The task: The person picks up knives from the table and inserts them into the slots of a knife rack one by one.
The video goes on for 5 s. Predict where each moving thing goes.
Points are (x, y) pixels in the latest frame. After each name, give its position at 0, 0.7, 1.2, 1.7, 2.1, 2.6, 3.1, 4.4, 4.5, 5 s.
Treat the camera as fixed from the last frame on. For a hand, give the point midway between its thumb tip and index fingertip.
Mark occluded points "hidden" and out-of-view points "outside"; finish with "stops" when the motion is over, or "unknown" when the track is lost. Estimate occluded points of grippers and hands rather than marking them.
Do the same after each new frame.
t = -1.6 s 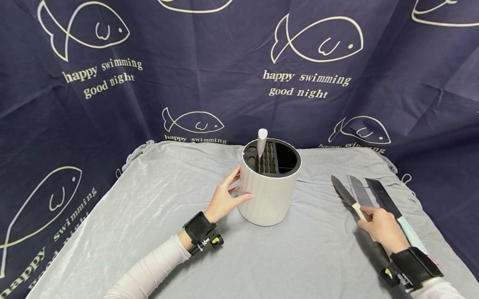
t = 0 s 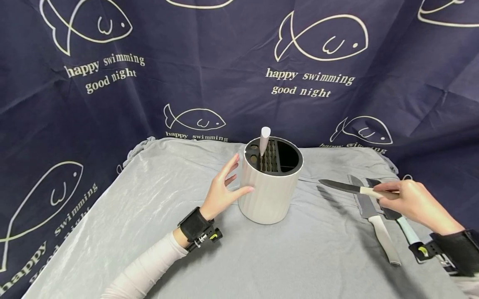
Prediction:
slim knife with cream handle: (361, 190) (348, 196) (341, 201) (330, 213) (320, 219) (316, 221) (315, 221) (311, 218) (311, 218) (317, 218)
left hand: (241, 172) (258, 185) (294, 200) (320, 215) (326, 223) (328, 226) (326, 226) (323, 223) (323, 223) (312, 217)
right hand: (379, 195) (374, 199) (365, 202) (354, 212) (344, 220) (338, 222) (337, 223) (335, 212) (336, 211) (343, 205)

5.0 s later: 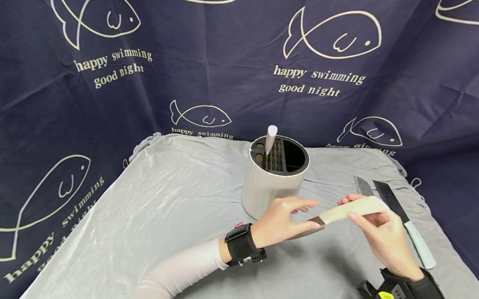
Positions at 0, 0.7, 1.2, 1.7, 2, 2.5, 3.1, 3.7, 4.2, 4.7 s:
slim knife with cream handle: (323, 219) (359, 200) (369, 188) (369, 172) (366, 164) (360, 145) (336, 130) (328, 122) (311, 124) (303, 129)
left hand: (318, 218) (266, 206) (247, 189) (250, 177) (252, 170) stops
right hand: (350, 207) (398, 188) (414, 175) (418, 158) (415, 149) (407, 126) (376, 107) (362, 89) (335, 89) (325, 96)

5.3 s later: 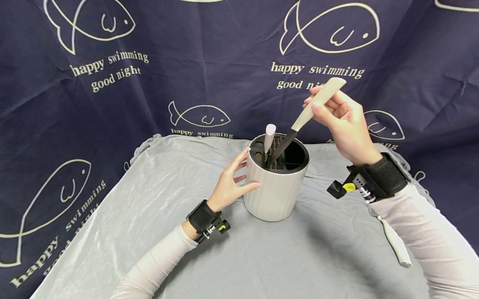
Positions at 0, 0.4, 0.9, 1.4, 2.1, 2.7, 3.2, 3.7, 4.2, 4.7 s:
slim knife with cream handle: (295, 130) (277, 151) (272, 155) (272, 156) stops
right hand: (310, 98) (284, 124) (277, 132) (279, 141) (326, 162) (350, 188) (375, 207) (391, 222) (395, 231) (393, 243)

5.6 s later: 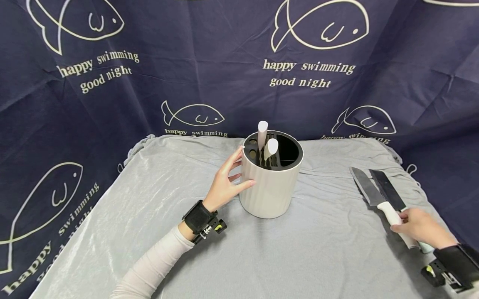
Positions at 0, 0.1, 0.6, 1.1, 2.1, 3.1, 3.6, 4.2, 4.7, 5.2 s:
broad knife with white handle: (382, 201) (382, 200) (390, 185) (389, 173) (387, 170) (394, 150) (387, 144) (379, 136) (364, 130) (355, 127)

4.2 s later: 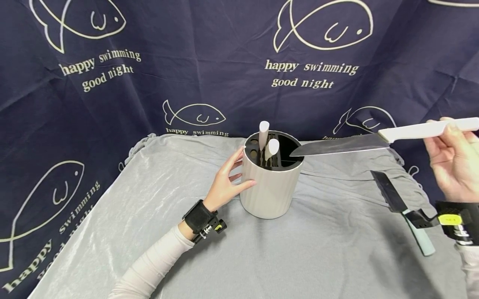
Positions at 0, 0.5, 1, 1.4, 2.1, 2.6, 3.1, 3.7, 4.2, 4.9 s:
broad knife with white handle: (382, 138) (367, 132) (358, 128) (356, 124) (340, 114) (336, 111) (334, 109) (330, 108) (331, 109) (309, 125)
right hand: (448, 123) (431, 115) (420, 105) (419, 94) (409, 67) (401, 61) (393, 56) (387, 54) (387, 56) (350, 78)

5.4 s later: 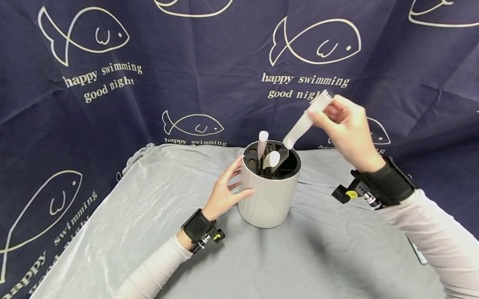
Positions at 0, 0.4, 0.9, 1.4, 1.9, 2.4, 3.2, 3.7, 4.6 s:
broad knife with white handle: (287, 147) (274, 157) (274, 159) (274, 159) (270, 165) stops
right hand: (308, 109) (289, 131) (286, 135) (286, 135) (290, 138) (311, 148) (360, 165) (384, 176) (409, 199)

